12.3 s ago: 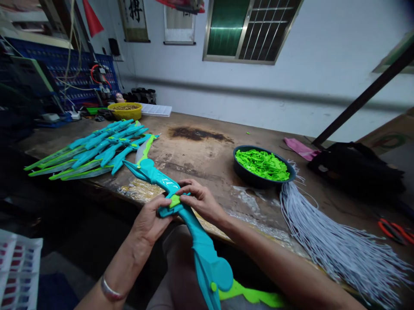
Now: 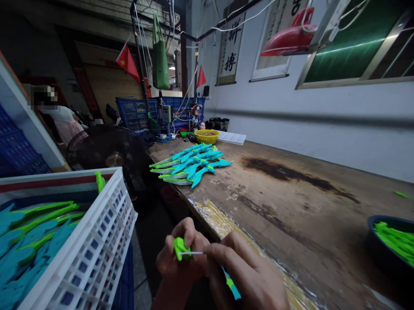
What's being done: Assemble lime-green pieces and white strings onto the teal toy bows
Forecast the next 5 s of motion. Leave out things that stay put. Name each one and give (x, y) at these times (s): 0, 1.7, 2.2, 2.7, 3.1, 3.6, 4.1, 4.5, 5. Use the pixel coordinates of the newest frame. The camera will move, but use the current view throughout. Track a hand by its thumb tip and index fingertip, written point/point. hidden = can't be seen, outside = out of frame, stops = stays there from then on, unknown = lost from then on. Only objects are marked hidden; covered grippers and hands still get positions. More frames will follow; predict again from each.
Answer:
teal toy bow with lime-green limbs: (210, 269) (218, 251) (226, 254) (227, 253) (225, 253) (226, 255) (226, 257) (226, 260) (225, 266)
white string: (193, 253) (234, 216) (240, 233) (237, 236) (238, 234) (240, 233) (241, 231) (242, 234) (238, 237)
left hand: (168, 234)/(185, 249) (226, 222)/(225, 231) (233, 228)/(233, 239) stops
right hand: (211, 257)/(197, 245) (246, 201)/(242, 213) (239, 240)/(246, 242) (240, 237)/(239, 241) (240, 238)/(236, 244) unknown

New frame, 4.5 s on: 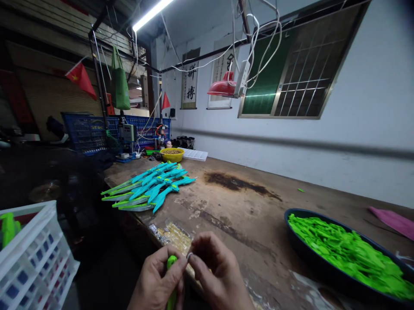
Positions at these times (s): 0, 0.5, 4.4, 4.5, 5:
teal toy bow with lime-green limbs: (172, 293) (168, 301) hidden hidden hidden
right hand: (190, 255)/(191, 255) (190, 260)/(185, 271) unknown

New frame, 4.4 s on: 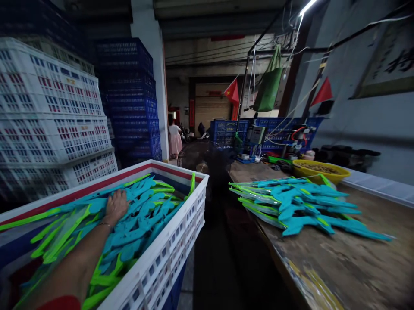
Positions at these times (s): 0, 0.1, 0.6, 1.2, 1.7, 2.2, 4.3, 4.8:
teal toy bow with lime-green limbs: (107, 205) (113, 203) (171, 231) outside outside hidden hidden hidden

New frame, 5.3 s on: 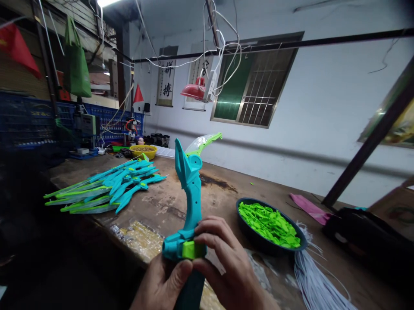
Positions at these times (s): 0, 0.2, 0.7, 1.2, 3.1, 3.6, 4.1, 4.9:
teal toy bow with lime-green limbs: (187, 249) (188, 248) (188, 248) (188, 248) hidden (165, 220) (193, 236) (193, 240)
small lime-green plastic piece: (191, 250) (200, 244) (194, 248) (193, 249) hidden hidden hidden hidden
small lime-green plastic piece: hidden hidden hidden hidden hidden hidden (218, 218) (199, 240)
left hand: (191, 254)/(195, 247) (195, 258)/(193, 238) (198, 256)/(202, 239) (196, 260)/(197, 241) unknown
right hand: (196, 259)/(195, 246) (205, 252)/(202, 241) (201, 253)/(199, 243) (198, 253)/(197, 244) (236, 213)/(235, 215) (242, 209)/(245, 211) (220, 221)/(222, 224) (205, 246)/(200, 249)

